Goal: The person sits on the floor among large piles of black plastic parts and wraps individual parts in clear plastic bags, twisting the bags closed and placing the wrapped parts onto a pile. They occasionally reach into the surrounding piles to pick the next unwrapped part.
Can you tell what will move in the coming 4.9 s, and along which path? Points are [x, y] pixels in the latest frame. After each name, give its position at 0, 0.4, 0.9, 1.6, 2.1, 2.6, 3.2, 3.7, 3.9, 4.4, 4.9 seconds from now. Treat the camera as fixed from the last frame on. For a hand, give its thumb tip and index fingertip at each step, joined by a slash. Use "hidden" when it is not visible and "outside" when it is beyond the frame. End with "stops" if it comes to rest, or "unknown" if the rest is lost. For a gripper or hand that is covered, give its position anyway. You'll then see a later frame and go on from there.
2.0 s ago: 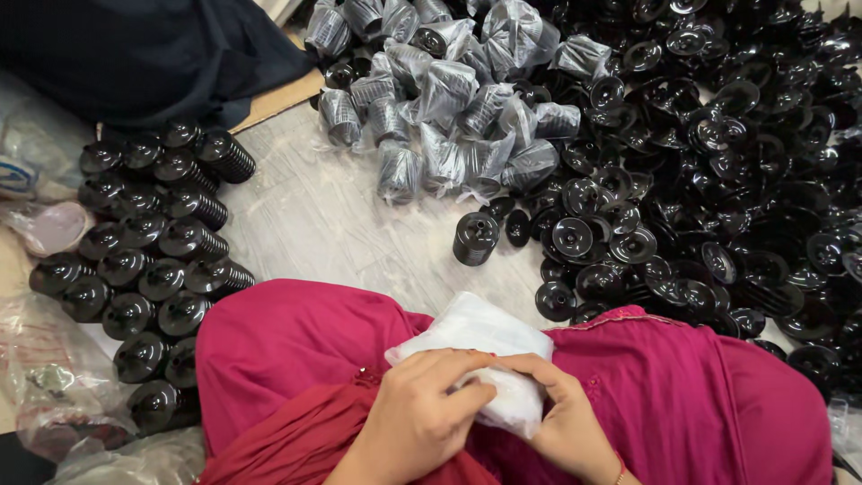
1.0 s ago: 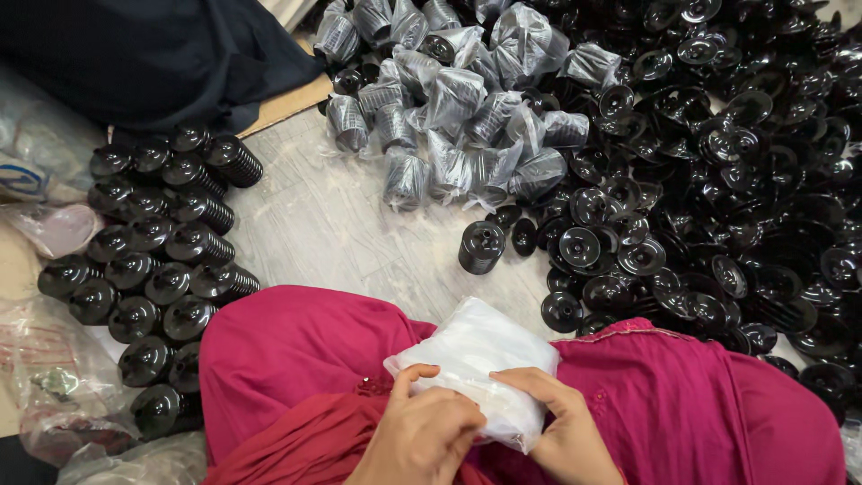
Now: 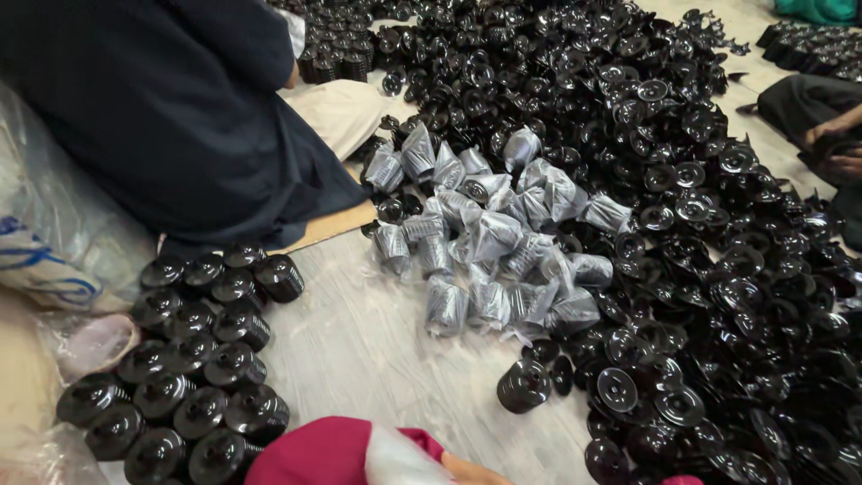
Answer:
flat white packet of plastic bags: [401, 461] [373, 426] [439, 439] [490, 228] [473, 208] stops
loose bunch of thin whitish plastic bags: hidden [468, 375] [444, 371] [427, 368] [470, 328] [523, 361] [584, 428] [607, 460] [605, 458] [602, 431] [597, 414]
left hand: outside/[610, 475] [463, 379]/[466, 363] [481, 391]/[494, 369] [376, 335]/[383, 334] [452, 305]/[455, 303] [459, 330]/[481, 332] [572, 410]/[576, 414] [597, 409]/[599, 425] [582, 407]/[594, 433] [598, 396]/[602, 408] [593, 389]/[588, 376]
right hand: [455, 465]/[444, 432] [397, 418]/[387, 395] [436, 444]/[428, 417] [451, 218]/[453, 205] [442, 218]/[450, 195] [534, 354]/[526, 352] [603, 401]/[595, 405] [600, 414]/[592, 419] [604, 420]/[608, 436] [605, 408]/[606, 426] [610, 374]/[606, 371]

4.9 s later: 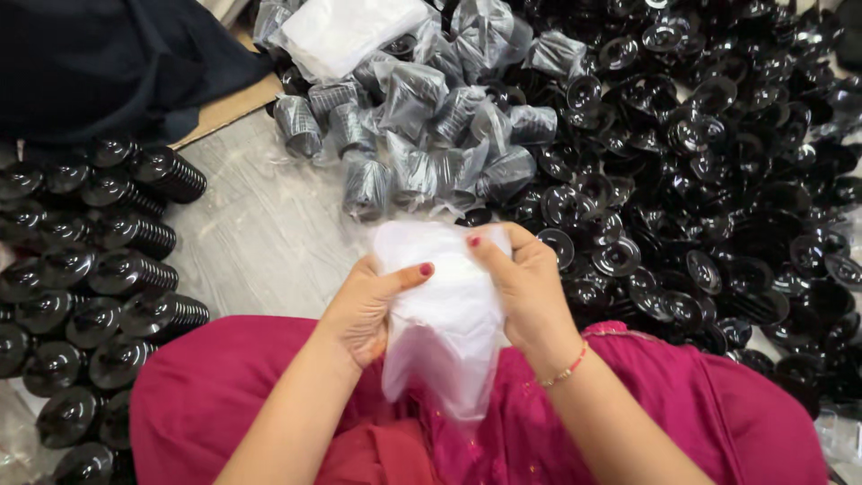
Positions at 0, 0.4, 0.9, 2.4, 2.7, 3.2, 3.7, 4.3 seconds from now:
loose bunch of thin whitish plastic bags: [442, 317] [458, 320] [481, 253] [475, 272] [468, 287] [466, 269] [471, 326] [479, 317]
stack of black plastic discs: [439, 259] [439, 259] [439, 259] [439, 259] [439, 259] [439, 259] [499, 308] [505, 275]
single clear plastic bag: hidden hidden hidden [505, 222] [498, 248] [506, 272] [507, 265] [513, 275]
left hand: [429, 275]/[436, 253] [446, 268]/[427, 262] [471, 222]/[450, 223] [474, 202]/[479, 198] [476, 217]/[466, 196] [485, 223]/[484, 206] [481, 255]/[485, 264] [487, 245]/[494, 243]
right hand: [472, 244]/[469, 240] [471, 253]/[465, 255] [497, 208]/[489, 207] [528, 197]/[520, 191] [515, 212]/[509, 210] [525, 223]/[520, 211] [517, 262]/[507, 259] [517, 271]/[514, 246]

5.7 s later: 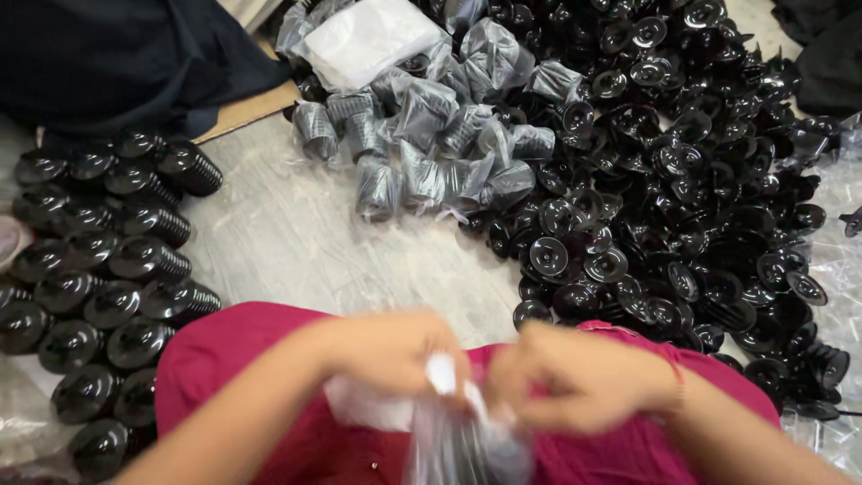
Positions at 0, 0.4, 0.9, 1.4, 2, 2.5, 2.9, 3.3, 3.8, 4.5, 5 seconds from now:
loose bunch of thin whitish plastic bags: [370, 401] [335, 253] [331, 344] [356, 371] [344, 388] [398, 379] [415, 418] [302, 324] [354, 402] [366, 439] [367, 448]
stack of black plastic discs: [465, 449] [479, 324] [483, 372] [505, 364] [483, 430] [476, 391] [526, 409] [532, 479] [537, 475] outside outside
single clear plastic bag: [465, 439] [475, 290] [480, 328] [490, 322] [479, 361] [469, 329] [494, 343] [486, 369] [502, 389] [498, 445] [502, 457]
left hand: [445, 382]/[443, 387] [441, 284]/[458, 253] [450, 329]/[442, 313] [488, 379]/[454, 285] [442, 348]/[441, 334] [450, 304]/[454, 297] [460, 358]/[463, 328] [431, 393]/[446, 386] [479, 405]/[471, 402] [496, 450]/[505, 431] [498, 451]/[505, 452]
right hand: [505, 406]/[504, 414] [510, 290]/[503, 276] [516, 342]/[506, 334] [523, 326]/[527, 329] [531, 346]/[517, 337] [526, 326]/[512, 320] [536, 308]/[518, 320] [552, 393]/[542, 388] [527, 357]/[521, 354] [501, 440]/[504, 439] [522, 437]/[501, 419]

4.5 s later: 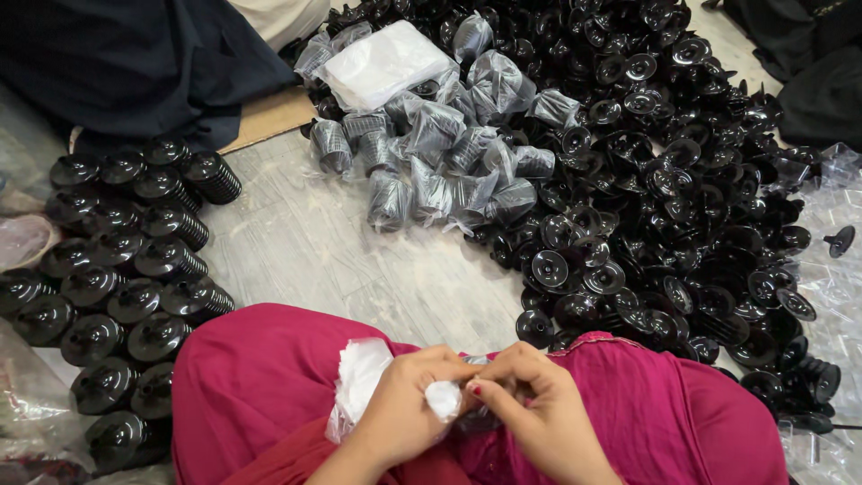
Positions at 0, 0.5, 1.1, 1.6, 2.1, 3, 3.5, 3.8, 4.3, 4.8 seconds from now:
loose bunch of thin whitish plastic bags: [361, 385] [362, 393] [361, 407] [410, 434] [378, 418] [326, 360] [357, 392] [384, 429] [394, 438] [397, 448]
stack of black plastic discs: [475, 397] [479, 409] [477, 418] [479, 408] [485, 422] [479, 415] [459, 393] [454, 409] [450, 419] [448, 423]
single clear plastic bag: [475, 395] [479, 405] [477, 414] [477, 405] [484, 418] [480, 412] [459, 389] [453, 405] [450, 415] [447, 420]
left hand: [473, 397]/[481, 382] [475, 398]/[482, 400] [471, 395]/[481, 391] [462, 398]/[463, 390] [472, 403]/[473, 393] [458, 416]/[466, 390] [465, 420]/[464, 413] [438, 384]/[445, 389] [429, 385]/[439, 391] [440, 391]/[444, 401]
right hand: [478, 391]/[481, 391] [497, 390]/[478, 373] [498, 388]/[493, 381] [474, 423]/[479, 373] [486, 426]/[468, 414] [495, 387]/[492, 396] [488, 384]/[491, 379] [467, 422]/[463, 417] [461, 428]/[461, 424] [461, 434]/[463, 426]

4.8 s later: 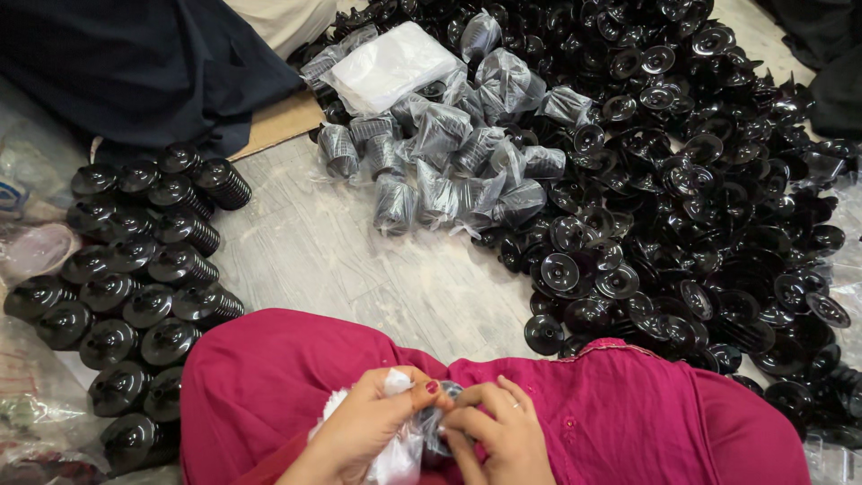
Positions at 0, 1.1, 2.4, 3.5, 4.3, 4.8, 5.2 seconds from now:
loose bunch of thin whitish plastic bags: [388, 445] [335, 433] [327, 426] [325, 416] [316, 418] [298, 412] [280, 412]
stack of black plastic discs: [439, 420] [443, 431] [444, 435] [440, 433] [456, 439] [444, 430] [434, 427]
single clear plastic bag: [439, 418] [443, 428] [444, 432] [440, 429] [456, 435] [441, 427] [432, 425]
left hand: [432, 389]/[436, 399] [436, 407]/[440, 414] [444, 433]/[447, 424] [433, 418]/[436, 387] [427, 438]/[431, 421] [402, 428]/[413, 408] [409, 425]/[413, 412]
right hand: [453, 432]/[454, 424] [469, 427]/[463, 417] [460, 415]/[447, 404] [450, 431]/[441, 404] [449, 443]/[442, 430] [459, 431]/[463, 429] [453, 437]/[449, 414]

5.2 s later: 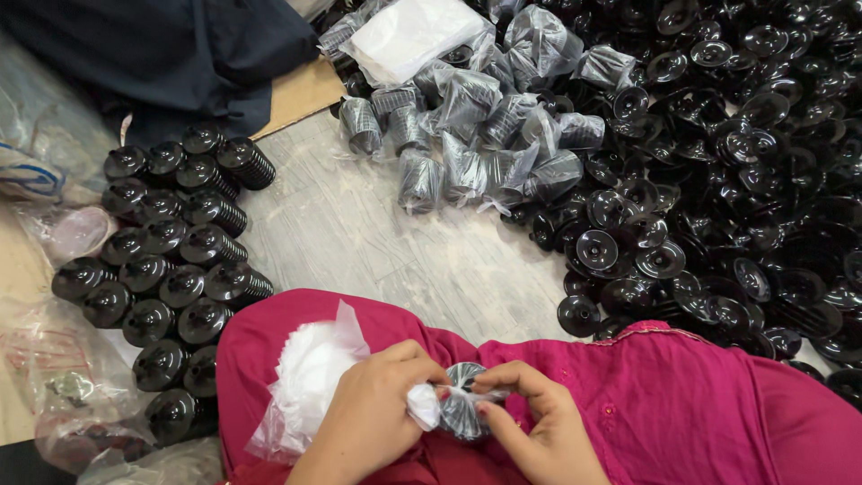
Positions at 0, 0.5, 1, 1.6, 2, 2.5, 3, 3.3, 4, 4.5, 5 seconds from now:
loose bunch of thin whitish plastic bags: [312, 384] [324, 392] [327, 386] [333, 395] [408, 442] [409, 458] [423, 457] [377, 426] [404, 441] [413, 447] [348, 382]
stack of black plastic discs: [465, 401] [465, 401] [470, 402] [469, 416] [481, 429] [484, 463] [485, 409] [481, 408] [473, 402] [472, 397] [480, 388]
single clear plastic bag: [463, 399] [462, 398] [468, 400] [469, 414] [481, 429] [484, 460] [483, 403] [479, 402] [472, 397] [470, 393] [477, 384]
left hand: [440, 399]/[444, 386] [441, 387]/[449, 374] [439, 390]/[443, 381] [447, 404]/[453, 404] [445, 409]/[457, 422] [460, 419]/[470, 433] [479, 417]/[492, 412] [475, 423]/[483, 420] [471, 409]/[466, 406] [461, 405]/[464, 393] [465, 406]/[470, 386]
right hand: [484, 411]/[480, 389] [481, 401]/[483, 400] [470, 432]/[483, 419] [495, 423]/[474, 395] [536, 435]/[525, 425] [533, 472]/[528, 477] [508, 431]/[507, 425] [510, 417]/[494, 392] [490, 405]/[492, 397] [480, 425]/[476, 411] [484, 407]/[480, 398]

